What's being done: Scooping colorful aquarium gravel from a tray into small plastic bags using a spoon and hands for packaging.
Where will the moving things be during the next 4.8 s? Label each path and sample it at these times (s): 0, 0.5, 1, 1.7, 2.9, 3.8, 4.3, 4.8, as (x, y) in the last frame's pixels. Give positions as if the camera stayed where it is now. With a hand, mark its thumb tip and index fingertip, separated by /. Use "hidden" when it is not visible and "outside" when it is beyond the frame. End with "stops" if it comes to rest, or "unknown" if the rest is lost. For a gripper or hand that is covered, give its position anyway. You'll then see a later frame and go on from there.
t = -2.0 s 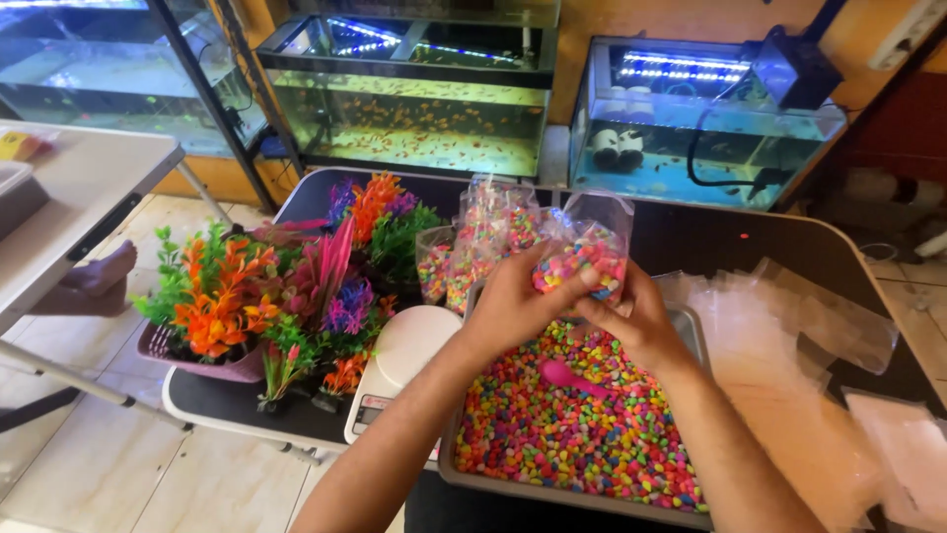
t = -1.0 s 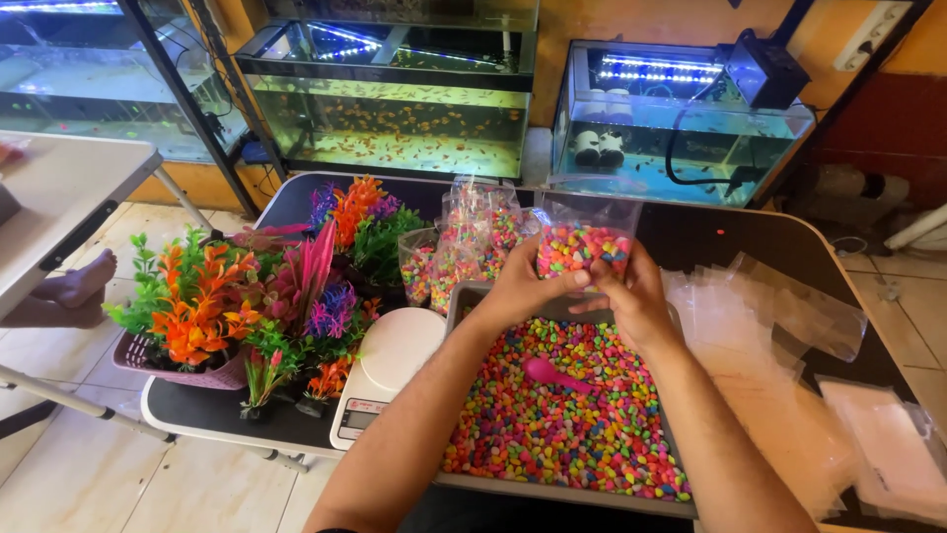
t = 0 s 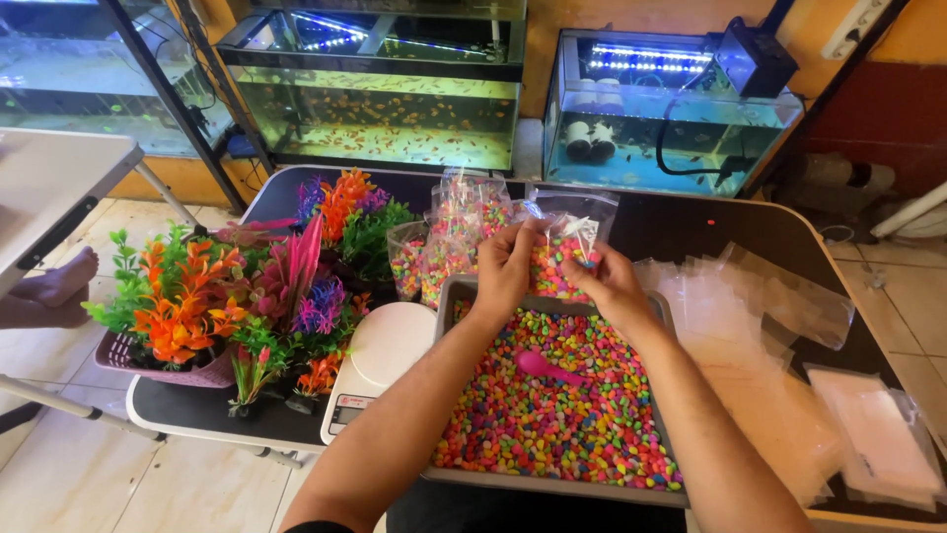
clear bag filled with colorful gravel: (565, 252) (569, 262) (563, 264) (564, 267) (627, 221) (609, 243) stops
left hand: (533, 224)/(551, 241) (536, 228)/(555, 234) (530, 224)/(544, 221) (554, 235)/(540, 201) (512, 217)/(513, 192) (526, 216)/(528, 200) (538, 220)/(542, 215) (547, 223)/(552, 218)
right hand: (558, 263)/(564, 243) (607, 230)/(608, 227) (601, 243)/(591, 238) (584, 231)/(581, 214) (624, 232)/(653, 218) (689, 304)/(737, 281) (798, 288)/(798, 290) (809, 291)/(803, 290)

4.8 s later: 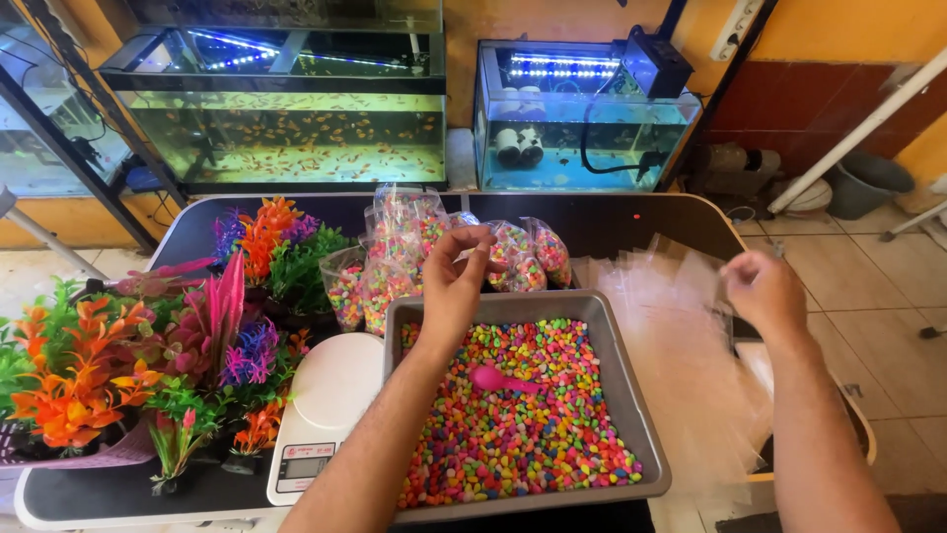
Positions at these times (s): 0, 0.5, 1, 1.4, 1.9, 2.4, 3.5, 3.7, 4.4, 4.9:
clear plastic bag: (706, 290) (714, 319) (715, 315) (719, 313) (702, 276) (572, 251) (431, 226) (423, 223) (424, 222) (432, 225)
pink plastic spoon: (499, 381) (499, 381) (499, 381) (499, 381) (499, 381) (499, 381) (500, 378) (492, 392) (422, 479) (438, 436)
left hand: (486, 241)/(491, 236) (493, 246)/(497, 242) (500, 252)/(505, 244) (520, 263)/(523, 259) (538, 277)/(539, 271) (530, 261)/(498, 241) (420, 216)/(427, 220) (415, 214)/(422, 217) (414, 221)/(431, 218) (418, 222)/(429, 219)
right hand: (730, 276)/(725, 275) (702, 335)/(706, 322) (725, 327)/(740, 301) (728, 322)/(742, 295) (728, 272)/(722, 262) (575, 234)/(595, 236) (528, 412)/(524, 383) (506, 394)/(510, 379) (432, 465)/(444, 464) (456, 429)/(459, 430)

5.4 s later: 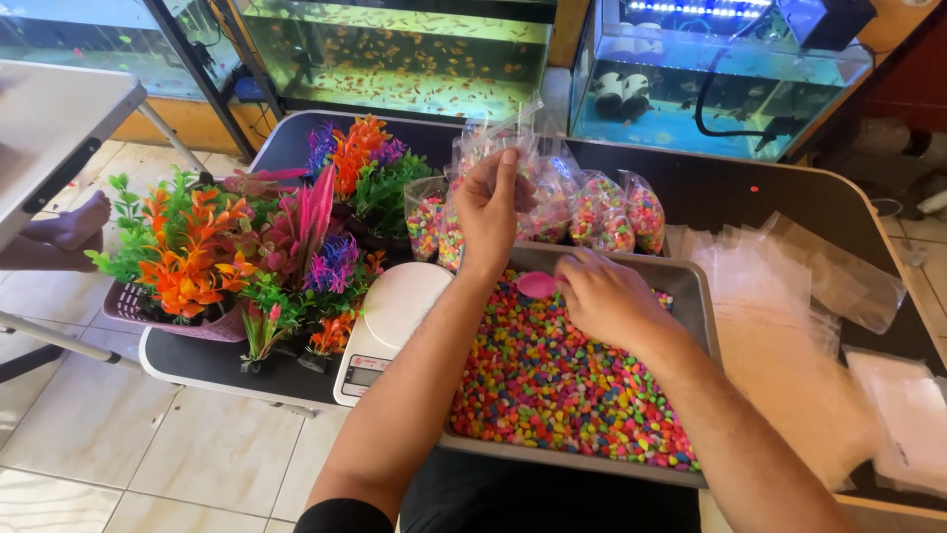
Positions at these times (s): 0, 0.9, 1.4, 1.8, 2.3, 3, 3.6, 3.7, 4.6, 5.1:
clear plastic bag: (530, 166) (548, 177) (561, 176) (566, 177) (568, 176) (566, 184) (607, 232) (624, 241) (630, 295) (634, 307)
pink plastic spoon: (545, 286) (576, 338) (657, 290) (656, 296) (590, 355) (582, 365) (606, 344) (633, 326) (702, 279) (672, 252)
left hand: (507, 154)/(518, 156) (532, 161)/(543, 163) (544, 165)/(549, 180) (542, 167)/(549, 183) (545, 172)/(548, 189) (548, 173)/(556, 172) (599, 224)/(599, 224) (610, 235)/(612, 235) (642, 255)/(607, 288) (640, 231)/(647, 263)
right hand: (561, 289)/(564, 281) (602, 344)/(598, 354) (672, 324)/(676, 307) (668, 327)/(671, 323) (624, 387)/(588, 345) (599, 367)/(594, 375) (625, 340)/(611, 349) (652, 331)/(637, 338) (706, 275)/(696, 286) (658, 255)/(650, 259)

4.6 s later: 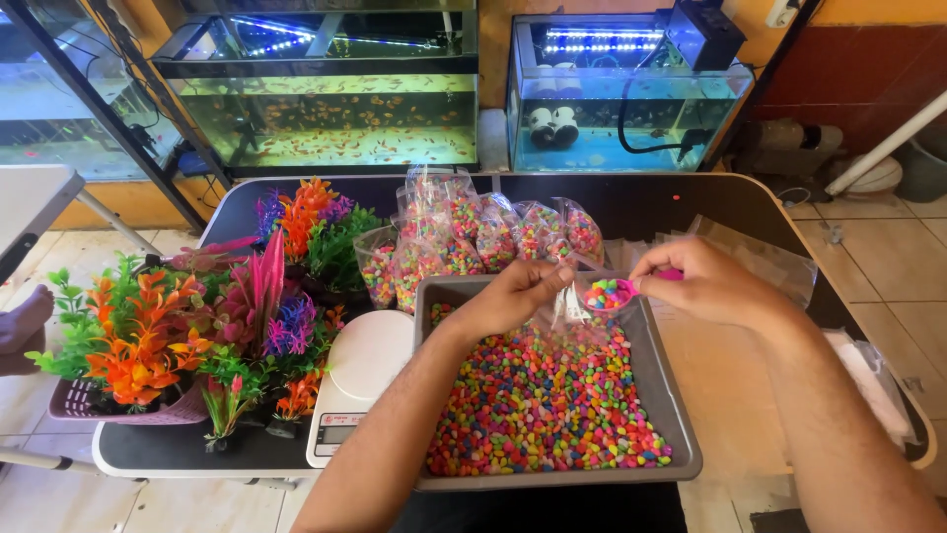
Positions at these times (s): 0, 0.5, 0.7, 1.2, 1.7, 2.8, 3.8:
clear plastic bag: (570, 311) (578, 321) (577, 306) (549, 254) (566, 252) (562, 232) (547, 218)
pink plastic spoon: (627, 287) (592, 268) (610, 275) (643, 204) (671, 262) (698, 278) (661, 270)
left hand: (573, 274)/(549, 308) (569, 252)/(585, 279) (560, 253)/(585, 278) (505, 214)/(562, 224) (570, 307)/(581, 270) (566, 288)/(569, 260) (544, 263)/(547, 236)
right hand: (635, 283)/(630, 293) (588, 271)/(583, 275) (617, 275)/(609, 274) (597, 256)/(628, 249) (600, 251)/(653, 285) (618, 245)/(657, 281) (617, 245)/(626, 295)

